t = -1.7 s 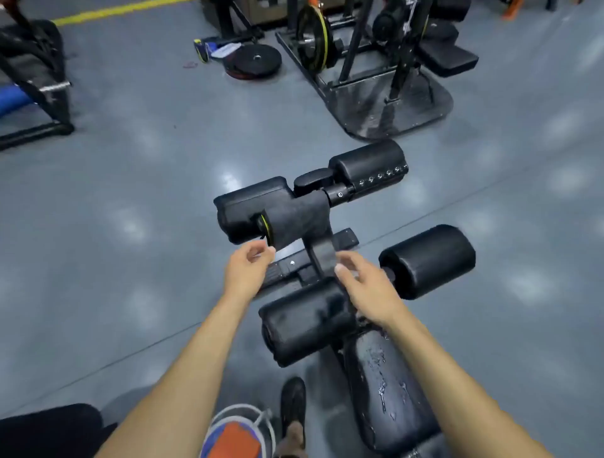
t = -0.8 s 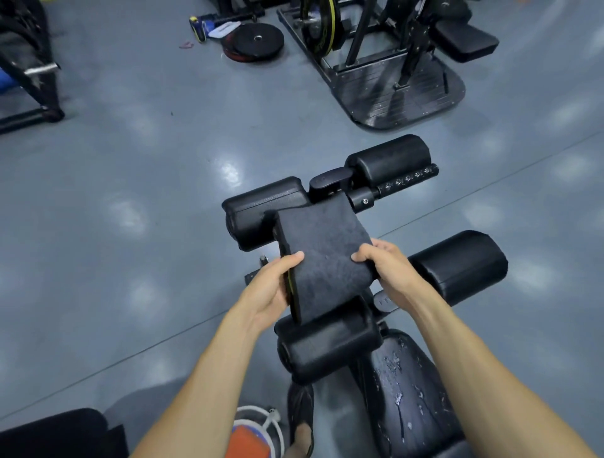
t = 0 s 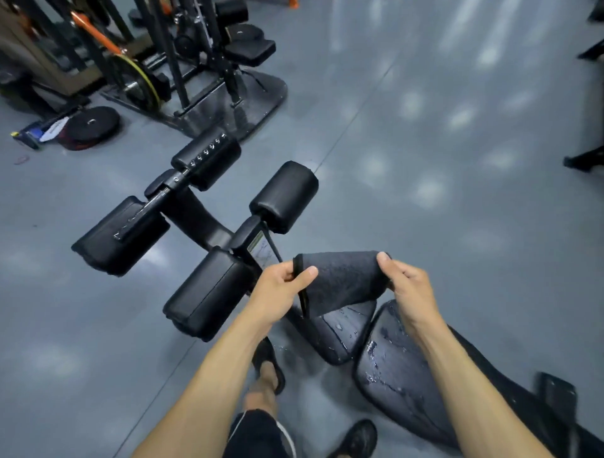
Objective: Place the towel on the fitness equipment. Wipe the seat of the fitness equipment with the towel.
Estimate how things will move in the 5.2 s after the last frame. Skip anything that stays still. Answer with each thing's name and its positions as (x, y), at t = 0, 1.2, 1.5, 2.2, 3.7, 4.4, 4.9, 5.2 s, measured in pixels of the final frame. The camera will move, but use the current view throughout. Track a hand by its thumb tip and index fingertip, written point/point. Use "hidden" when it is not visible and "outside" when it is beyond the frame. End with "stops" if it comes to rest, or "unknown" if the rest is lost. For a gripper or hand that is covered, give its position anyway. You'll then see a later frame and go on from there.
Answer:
dark gray towel with yellow underside: (342, 280) (328, 326) (324, 340) (297, 405) (332, 353) (329, 372) (329, 354) (320, 351)
left hand: (314, 268)/(320, 268) (320, 304)/(319, 308) (318, 320)/(320, 319) (303, 364)/(305, 374) (292, 318)/(297, 313) (295, 314)/(298, 314) (289, 307)/(292, 308) (286, 307)/(289, 306)
right hand: (378, 251)/(374, 280) (355, 336)/(354, 332) (343, 348)/(349, 343) (299, 411)/(303, 394) (319, 351)/(341, 341) (333, 361)/(332, 356) (337, 338)/(346, 329) (314, 343)/(339, 330)

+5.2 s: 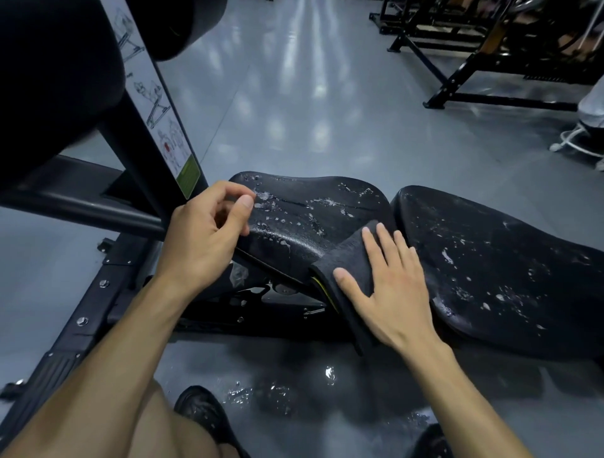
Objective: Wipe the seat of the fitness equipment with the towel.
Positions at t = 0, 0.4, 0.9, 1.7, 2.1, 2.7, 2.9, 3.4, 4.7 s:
dark gray towel with yellow underside: (359, 279) (318, 256) (295, 259) (240, 219) (296, 268) (308, 265) (251, 229) (261, 233) (232, 182)
left hand: (247, 195)/(253, 196) (216, 190)/(224, 192) (183, 194)/(193, 183) (152, 224)/(171, 209) (168, 254)/(192, 240) (191, 223)/(211, 207) (170, 191)/(181, 163) (166, 176)/(181, 153) (90, 228)/(122, 211)
right hand: (339, 271)/(367, 231) (270, 259)/(308, 202) (257, 277)/(292, 211) (191, 223)/(211, 167) (275, 289)/(283, 230) (279, 281)/(293, 227) (222, 238)/(232, 191) (242, 238)/(236, 194) (202, 192)/(226, 190)

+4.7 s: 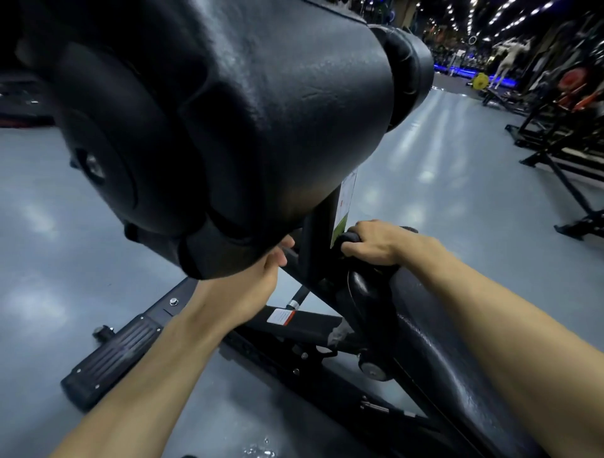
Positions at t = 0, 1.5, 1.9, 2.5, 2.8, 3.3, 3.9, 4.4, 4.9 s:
dark gray towel with yellow underside: (370, 248) (367, 248) (362, 262) (383, 223) (366, 254) (359, 317) (593, 455) (510, 364) (512, 333)
left hand: (266, 249)/(291, 244) (265, 247)/(290, 249) (280, 253)/(305, 259) (267, 250)/(289, 254) (271, 258)/(297, 262) (301, 278)/(328, 286) (377, 309)/(403, 325) (403, 292)/(406, 288) (402, 267)/(400, 265)
right hand: (342, 247)/(359, 252) (352, 240)/(361, 247) (326, 271)/(344, 278) (373, 210)/(384, 228) (342, 244)/(356, 253) (343, 325)/(358, 337) outside/(594, 424) (504, 336)/(523, 316) (498, 303)/(511, 290)

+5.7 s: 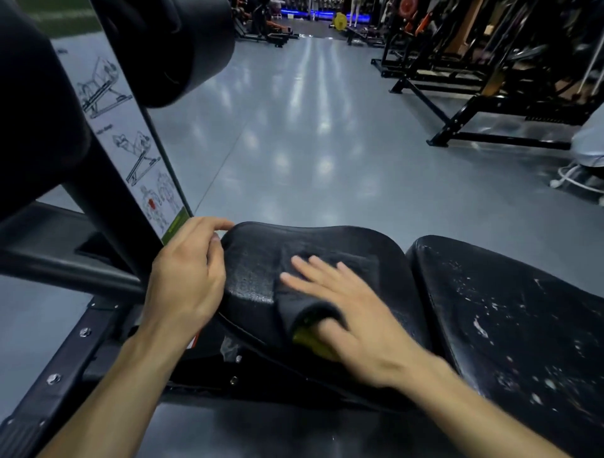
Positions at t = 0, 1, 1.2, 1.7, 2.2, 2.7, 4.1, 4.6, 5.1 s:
dark gray towel with yellow underside: (323, 297) (269, 233) (237, 252) (408, 296) (381, 259) (262, 243) (294, 302) (377, 354) (356, 344)
left hand: (211, 238)/(228, 226) (128, 225)/(154, 212) (135, 218)/(159, 209) (258, 259)/(258, 254) (226, 248)/(236, 234) (164, 253)/(189, 224) (153, 344)/(182, 313) (238, 291)/(263, 267) (238, 303)/(263, 281)
right hand: (320, 326)/(279, 276) (248, 223)/(252, 234) (200, 274)/(182, 262) (405, 309)/(382, 271) (353, 256)/(355, 229) (218, 264)/(212, 229) (212, 336)/(232, 268) (337, 402)/(358, 320) (335, 389)/(333, 308)

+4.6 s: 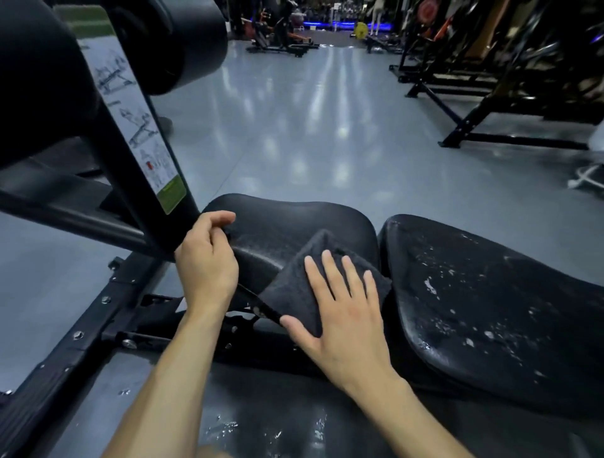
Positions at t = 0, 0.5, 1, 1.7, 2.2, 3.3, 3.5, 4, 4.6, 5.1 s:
dark gray towel with yellow underside: (323, 288) (305, 279) (358, 233) (315, 259) (425, 323) (562, 401) (479, 349) (460, 331) (432, 264) (421, 232)
left hand: (211, 230)/(233, 214) (209, 237)/(230, 223) (249, 234)/(274, 227) (209, 216)/(232, 198) (304, 251)/(335, 235) (366, 293)/(363, 276) (361, 290)/(364, 270) (357, 288)/(361, 267) stops
right hand: (284, 320)/(311, 263) (285, 312)/(289, 251) (339, 235)/(340, 205) (303, 289)/(283, 253) (421, 295)/(420, 334) (504, 428)/(505, 359) (438, 365)/(441, 307) (421, 348)/(416, 289) (398, 270)/(390, 235) (394, 235)/(383, 212)

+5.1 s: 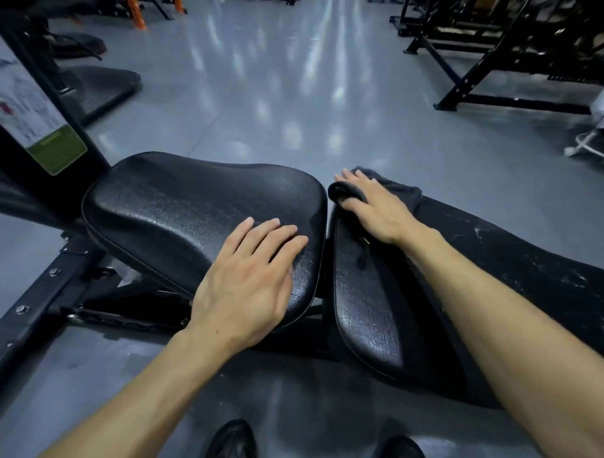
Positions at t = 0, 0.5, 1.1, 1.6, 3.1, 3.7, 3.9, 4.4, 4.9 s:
dark gray towel with yellow underside: (375, 200) (382, 191) (374, 191) (369, 266) (569, 403) (550, 386) (499, 363) (506, 296) (470, 318)
left hand: (285, 265)/(295, 237) (283, 262)/(295, 229) (282, 263)/(296, 229) (281, 264)/(290, 232) (288, 268)/(296, 239) (292, 273)/(298, 246) (343, 276)/(344, 251) (371, 263)/(360, 234) (373, 264)/(360, 232)
right hand: (342, 203)/(335, 176) (354, 186)/(351, 181) (348, 185)/(343, 187) (333, 290)/(314, 250) (542, 389)/(546, 341) (498, 359)/(508, 315) (442, 363)/(438, 297) (471, 271)/(482, 243) (433, 330)/(429, 277)

